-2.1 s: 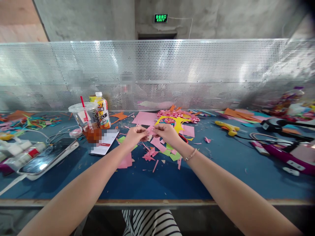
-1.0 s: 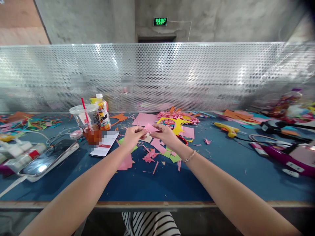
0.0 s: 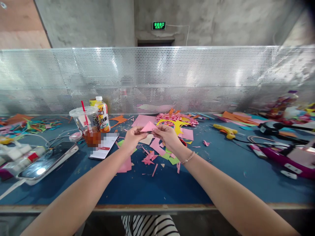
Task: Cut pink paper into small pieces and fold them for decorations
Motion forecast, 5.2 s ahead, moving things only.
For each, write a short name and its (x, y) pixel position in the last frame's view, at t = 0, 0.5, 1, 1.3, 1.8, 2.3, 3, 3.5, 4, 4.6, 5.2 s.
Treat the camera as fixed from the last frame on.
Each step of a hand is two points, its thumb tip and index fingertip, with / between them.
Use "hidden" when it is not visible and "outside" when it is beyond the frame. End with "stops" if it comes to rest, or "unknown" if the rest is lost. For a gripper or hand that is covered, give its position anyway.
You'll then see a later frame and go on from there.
left hand: (148, 135)/(147, 127) (146, 131)/(145, 129) (146, 130)/(144, 130) (145, 130)/(144, 130) (148, 133)/(146, 130) (144, 129)/(143, 129) (144, 127)/(144, 127) (143, 127)/(143, 127) (139, 123)/(142, 128) (143, 128)/(142, 129) (145, 128)/(143, 128)
right hand: (153, 129)/(155, 130) (153, 130)/(157, 130) (152, 131)/(153, 130) (151, 131)/(153, 130) (148, 133)/(148, 133) (150, 130)/(149, 129) (152, 128)/(153, 128) (152, 129)/(152, 128) (152, 130)/(151, 130) (153, 128)/(152, 130) (150, 131)/(152, 131)

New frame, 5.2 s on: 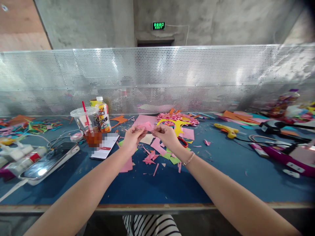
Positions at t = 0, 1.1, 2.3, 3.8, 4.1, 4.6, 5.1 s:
small pink paper square: (147, 127) (148, 131) (147, 128) (147, 131) (150, 133) (147, 133) (140, 128)
yellow and red handled scissors: (182, 141) (182, 141) (182, 141) (182, 141) (182, 141) (182, 141) (166, 138)
left hand: (145, 128)/(143, 128) (149, 131)/(149, 129) (144, 131)/(146, 126) (147, 132)/(145, 129) (150, 138)/(148, 134) (147, 132)/(143, 133) (143, 128)/(142, 130)
right hand: (151, 131)/(153, 131) (152, 131)/(153, 134) (154, 130)/(151, 127) (154, 132)/(148, 127) (154, 132)/(151, 126) (155, 134)/(147, 134) (169, 140)/(171, 137)

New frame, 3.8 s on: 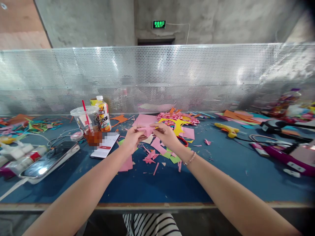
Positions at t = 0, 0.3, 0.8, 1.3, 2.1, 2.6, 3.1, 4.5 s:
small pink paper square: (147, 130) (150, 132) (147, 132) (140, 127) (133, 123) (132, 121) stops
yellow and red handled scissors: (182, 140) (182, 140) (182, 140) (166, 137) (160, 125) (148, 134) stops
left hand: (147, 132)/(145, 128) (150, 137)/(149, 133) (148, 131)/(144, 132) (143, 127)/(143, 129) (136, 121)/(136, 124) (135, 119)/(136, 126) stops
right hand: (154, 131)/(149, 127) (154, 131)/(151, 126) (155, 133)/(147, 133) (169, 139)/(171, 136) (158, 129)/(159, 124) (147, 139)/(144, 137) (147, 138)/(143, 138) (144, 139)/(144, 141)

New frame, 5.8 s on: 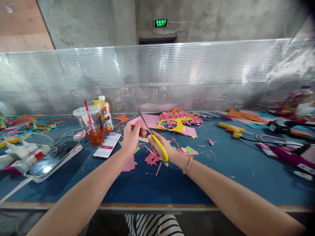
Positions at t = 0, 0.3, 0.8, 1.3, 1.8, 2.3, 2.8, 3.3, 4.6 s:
small pink paper square: (136, 121) (137, 122) (137, 121) (140, 123) (145, 127) (152, 126) (153, 126) (158, 135) (156, 135)
yellow and red handled scissors: (150, 133) (150, 132) (150, 133) (153, 131) (161, 127) (164, 127) (165, 126) (167, 125) (167, 124)
left hand: (141, 121)/(143, 130) (142, 122)/(144, 130) (142, 122)/(144, 131) (144, 123)/(145, 130) (151, 129)/(150, 128) (145, 129)/(147, 123) (151, 131)/(150, 131) (156, 137)/(153, 139) (156, 137)/(151, 140)

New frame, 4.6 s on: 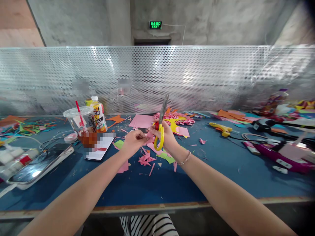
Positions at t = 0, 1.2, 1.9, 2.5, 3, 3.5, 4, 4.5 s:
small pink paper square: (150, 135) (147, 132) (144, 135) (132, 125) stops
yellow and red handled scissors: (160, 125) (158, 127) (157, 127) (156, 126) (149, 134) stops
left hand: (150, 137)/(144, 140) (148, 134)/(145, 136) (144, 129)/(143, 130) (133, 123)/(133, 125) (137, 124)/(134, 126) (138, 125)/(135, 126) (137, 125)/(135, 126) (136, 123)/(134, 127)
right hand: (150, 129)/(154, 122) (148, 133)/(151, 125) (147, 134)/(151, 127) (151, 130)/(154, 130) (145, 138)/(145, 137) (144, 137)/(148, 140) (144, 136)/(151, 141) (143, 135)/(151, 143)

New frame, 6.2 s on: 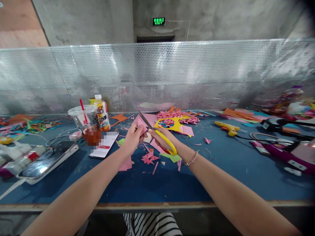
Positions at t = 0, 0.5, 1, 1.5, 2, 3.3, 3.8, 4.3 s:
small pink paper square: (141, 124) (144, 128) (147, 133) stops
yellow and red handled scissors: (154, 130) (163, 135) (165, 146) hidden hidden hidden hidden hidden
right hand: (149, 129)/(153, 139) (164, 135)/(166, 133) (150, 132)/(151, 136) (149, 136)/(151, 137) (152, 134)/(153, 131) (153, 132)/(149, 128) (153, 133)/(151, 130) (150, 132)/(149, 128)

